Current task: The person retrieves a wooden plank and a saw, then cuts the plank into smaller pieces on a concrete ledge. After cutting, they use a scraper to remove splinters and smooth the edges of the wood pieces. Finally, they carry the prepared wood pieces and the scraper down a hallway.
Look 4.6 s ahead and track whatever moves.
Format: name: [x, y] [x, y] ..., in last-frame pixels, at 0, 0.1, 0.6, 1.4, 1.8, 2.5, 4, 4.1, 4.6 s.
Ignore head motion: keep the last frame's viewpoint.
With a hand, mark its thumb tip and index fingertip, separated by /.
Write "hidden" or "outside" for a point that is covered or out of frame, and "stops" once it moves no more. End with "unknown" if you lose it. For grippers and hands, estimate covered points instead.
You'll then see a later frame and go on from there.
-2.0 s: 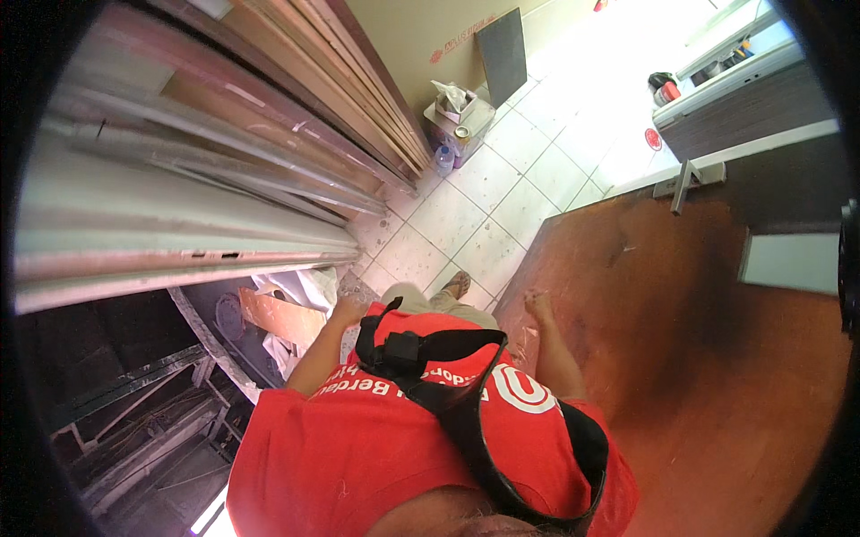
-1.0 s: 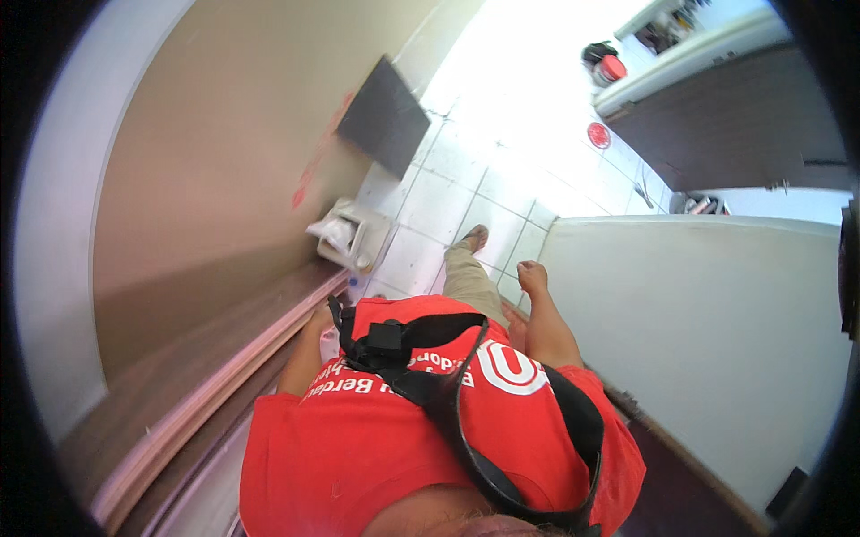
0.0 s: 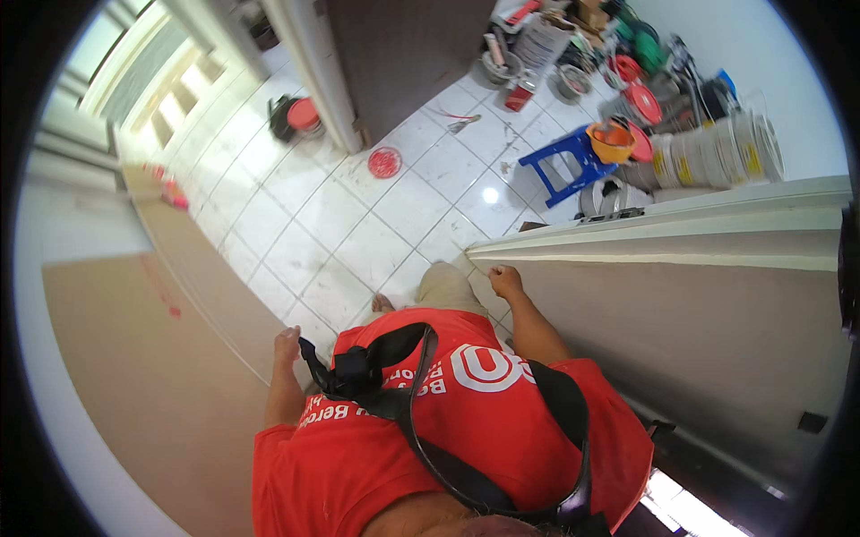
left hand: [298, 327]/[297, 330] [276, 281]/[273, 283] [369, 181]/[360, 178] [452, 82]/[440, 86] [480, 52]/[469, 56] [547, 37]/[536, 36] [542, 39]/[532, 45] [539, 42]/[530, 49] [535, 48]/[525, 56]
right hand: [488, 271]/[489, 275] [485, 266]/[485, 270] [472, 234]/[471, 238] [504, 228]/[496, 233] [527, 188]/[523, 193] [543, 152]/[532, 155] [602, 149]/[601, 148] [602, 145]/[601, 144] [627, 140]/[625, 138]

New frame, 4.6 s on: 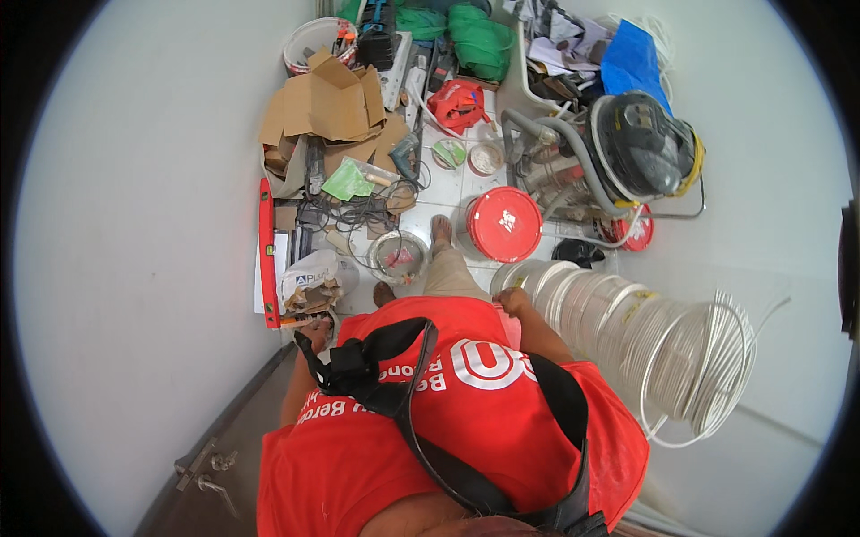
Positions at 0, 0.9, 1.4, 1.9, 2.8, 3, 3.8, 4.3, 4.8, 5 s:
hand saw: hidden [556, 100] [551, 94] [558, 92] [419, 312] [413, 333] [371, 462] [355, 502] outside outside
left hand: [325, 318]/[325, 324] [337, 323]/[325, 328] [355, 366]/[348, 372] [396, 357]/[388, 358] [470, 404]/[470, 405] [473, 413]/[472, 414] [433, 455]/[437, 447] [461, 463]/[467, 452] [436, 496]/[437, 483] [437, 489]/[437, 478]
right hand: [501, 307]/[498, 298] [570, 112]/[581, 101] [562, 93]/[569, 89] [571, 75]/[581, 68] [436, 308]/[417, 296] [424, 323]/[408, 310] [359, 460]/[346, 453] [339, 505]/[333, 496] outside outside

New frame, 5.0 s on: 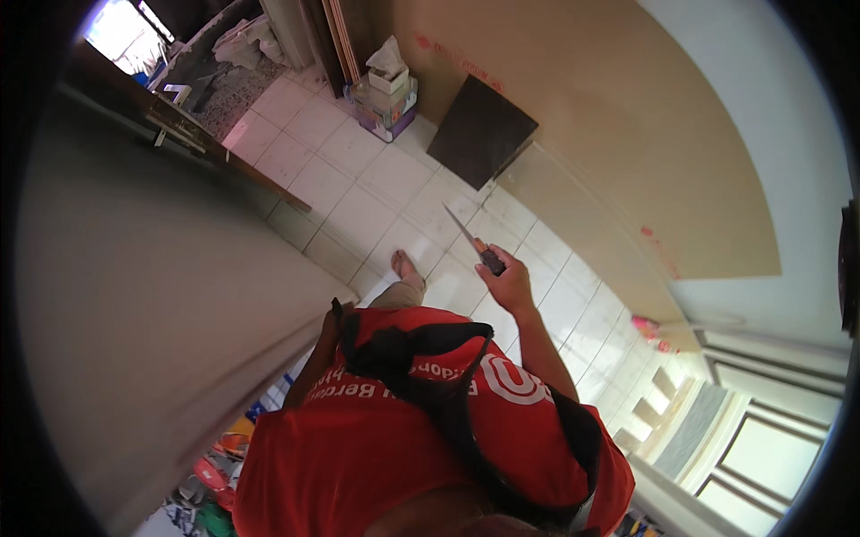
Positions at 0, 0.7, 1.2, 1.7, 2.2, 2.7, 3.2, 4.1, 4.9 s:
hand saw: [474, 242] [403, 123] [351, 97] [281, 74] [234, 51] [249, 7] [270, 1] outside [142, 58]
brown wooden plank: hidden hidden [244, 20] [244, 20] [244, 20] [244, 20] [261, 26] [187, 22] [102, 87]
left hand: [359, 307]/[357, 308] [341, 277]/[340, 285] [326, 251]/[324, 259] [327, 240]/[332, 250] [256, 177]/[262, 184] [231, 82]/[233, 97] [267, 64]/[264, 84] [177, 60]/[180, 65] [93, 134]/[96, 139]
right hand: [480, 267]/[492, 247] [424, 134]/[423, 120] [371, 95]/[370, 88] [296, 65]/[300, 61] [246, 38]/[251, 38] outside outside outside [153, 40]/[156, 40]

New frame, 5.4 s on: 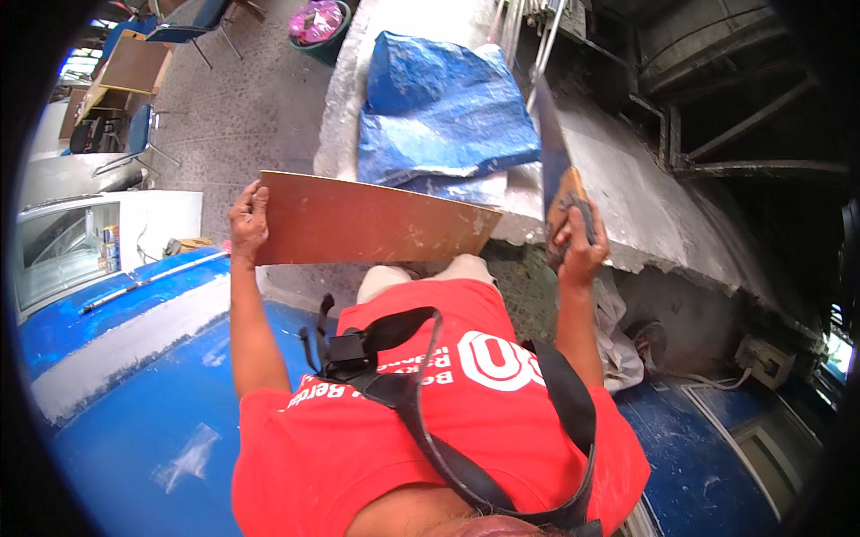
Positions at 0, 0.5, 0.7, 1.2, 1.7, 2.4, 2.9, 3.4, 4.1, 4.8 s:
hand saw: [559, 175] [503, 211] [457, 200] [406, 195] [346, 205] [321, 205] [326, 187] [310, 150] [303, 135] [326, 121]
brown wooden plank: [374, 223] [299, 179] [276, 168] [268, 136] [332, 144] [337, 143] [337, 143] [337, 143] [337, 143] [345, 149]
left hand: [265, 190]/[268, 181] [236, 131]/[242, 123] [224, 113]/[228, 105] [284, 61]/[295, 52] [372, 77]/[379, 75] [350, 105]/[351, 92] [267, 257]/[275, 258] [254, 240]/[268, 240] [340, 136]/[337, 140] [359, 117]/[359, 100]
right hand: [577, 209]/[585, 196] [513, 247]/[536, 241] [469, 252]/[495, 243] [408, 246]/[435, 235] [317, 261]/[342, 260] [294, 248]/[311, 240] [305, 236]/[321, 228] [285, 187]/[301, 179] [291, 156]/[311, 150] [304, 153]/[327, 155]

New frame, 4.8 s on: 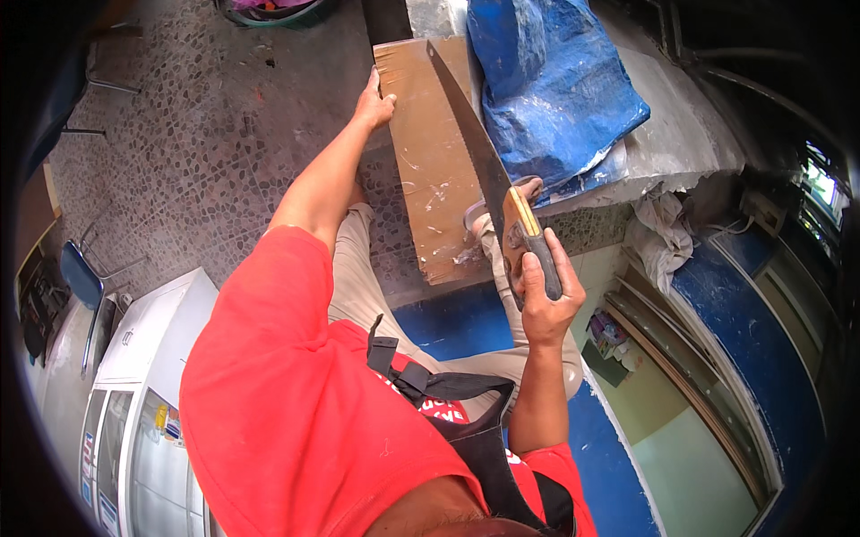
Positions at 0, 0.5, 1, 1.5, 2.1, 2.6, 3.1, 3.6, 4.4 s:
hand saw: [493, 177] [463, 170] [459, 159] [456, 166] [453, 173] [444, 168] [441, 167] [449, 168] [444, 179]
left hand: [394, 96]/[374, 70] [387, 106]/[364, 73] [394, 63]/[390, 47] [400, 59]/[385, 53] [398, 48]/[375, 59] [398, 52]/[380, 64] [394, 56]/[378, 67] stops
right hand: [529, 258]/[541, 238] [487, 250]/[506, 227] [482, 241]/[496, 219] [480, 251]/[501, 227] [475, 256]/[491, 232] [461, 247]/[479, 222] [459, 241]/[476, 217] [475, 243]/[491, 218] [460, 241]/[474, 217]

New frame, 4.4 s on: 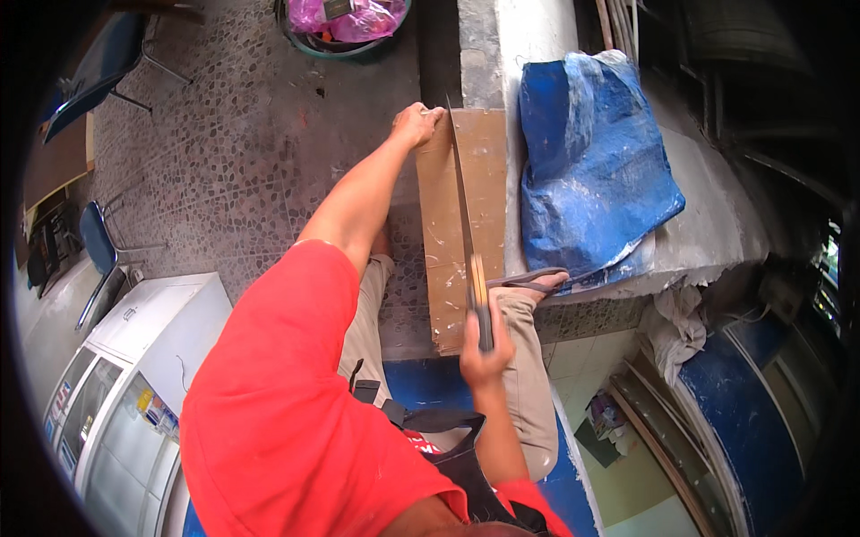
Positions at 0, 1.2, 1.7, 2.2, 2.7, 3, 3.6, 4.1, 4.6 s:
hand saw: [469, 239] [465, 194] [467, 153] [469, 174] [475, 221] [481, 233] [476, 231] [470, 202] [468, 219]
brown wooden plank: [464, 228] [465, 219] [464, 189] [467, 198] [467, 196] [465, 188] stops
left hand: [440, 102]/[423, 108] [443, 128]/[420, 128] [439, 99]/[418, 97] [438, 102]/[421, 105] [435, 110]/[418, 114] [437, 92]/[421, 102] [445, 87]/[392, 82] [452, 91]/[399, 86] [455, 87]/[401, 80]
right hand: [474, 304]/[492, 282] [474, 254]/[491, 234] [476, 217]/[494, 196] [480, 244]/[495, 224] [489, 293]/[509, 268] [497, 307]/[515, 283] [488, 299]/[507, 275] [479, 267]/[496, 245] [472, 259]/[486, 240]

